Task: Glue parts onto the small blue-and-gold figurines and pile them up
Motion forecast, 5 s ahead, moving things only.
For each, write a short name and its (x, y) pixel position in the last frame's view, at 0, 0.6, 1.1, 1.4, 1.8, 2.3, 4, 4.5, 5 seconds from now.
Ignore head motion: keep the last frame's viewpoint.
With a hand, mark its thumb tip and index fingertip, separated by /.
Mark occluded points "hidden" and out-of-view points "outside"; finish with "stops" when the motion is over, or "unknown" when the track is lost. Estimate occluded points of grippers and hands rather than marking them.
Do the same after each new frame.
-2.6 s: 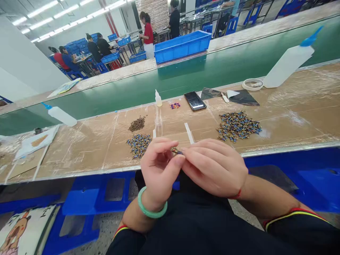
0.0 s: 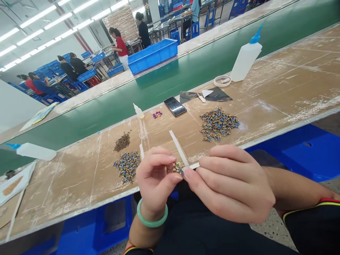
small blue-and-gold figurine: (178, 169) (177, 178) (213, 147) (206, 142) hidden hidden hidden hidden hidden
left hand: (182, 177)/(178, 162) (176, 186)/(175, 171) (161, 158)/(161, 154) (160, 157)/(157, 168) (153, 158)/(149, 160) (120, 176)/(116, 184) unknown
right hand: (186, 181)/(186, 184) (181, 190)/(186, 196) (215, 149)/(212, 151) (208, 143)/(207, 142) (201, 138)/(201, 141) (202, 146)/(198, 148) unknown

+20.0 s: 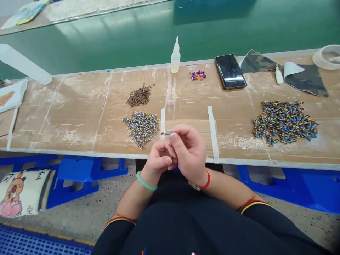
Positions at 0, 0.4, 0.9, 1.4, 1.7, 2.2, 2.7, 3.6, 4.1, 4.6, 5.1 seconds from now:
small blue-and-gold figurine: (166, 133) (169, 133) (175, 136) (174, 134) (178, 129) (185, 133) (193, 140) (187, 141) (185, 140) stops
left hand: (172, 160)/(168, 160) (180, 161)/(174, 160) (188, 162)/(183, 163) (191, 165)/(184, 163) (188, 162)/(182, 158) (164, 151)/(166, 155) (167, 153)/(169, 154) (170, 156)/(170, 160) (169, 159)/(169, 160) stops
right hand: (172, 135)/(168, 135) (174, 134)/(171, 136) (179, 138)/(175, 137) (179, 135)/(176, 136) (181, 131)/(177, 132) (188, 132)/(184, 134) (197, 141)/(192, 141) (193, 141)/(184, 143) (190, 141)/(183, 143) stops

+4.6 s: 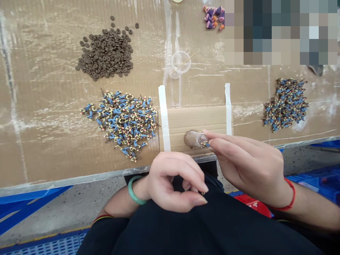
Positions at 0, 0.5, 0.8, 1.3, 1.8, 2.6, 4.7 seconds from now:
small blue-and-gold figurine: (206, 145) (205, 144) (205, 144) (272, 178) hidden hidden hidden
small brown disc part: (203, 193) (203, 193) (202, 193) (224, 200) hidden hidden hidden
left hand: (217, 210)/(204, 199) (217, 213)/(202, 198) (217, 209)/(201, 196) (248, 219)/(222, 201) unknown
right hand: (215, 145)/(203, 149) (214, 144)/(205, 151) (215, 143)/(205, 150) (278, 174)/(283, 178) unknown

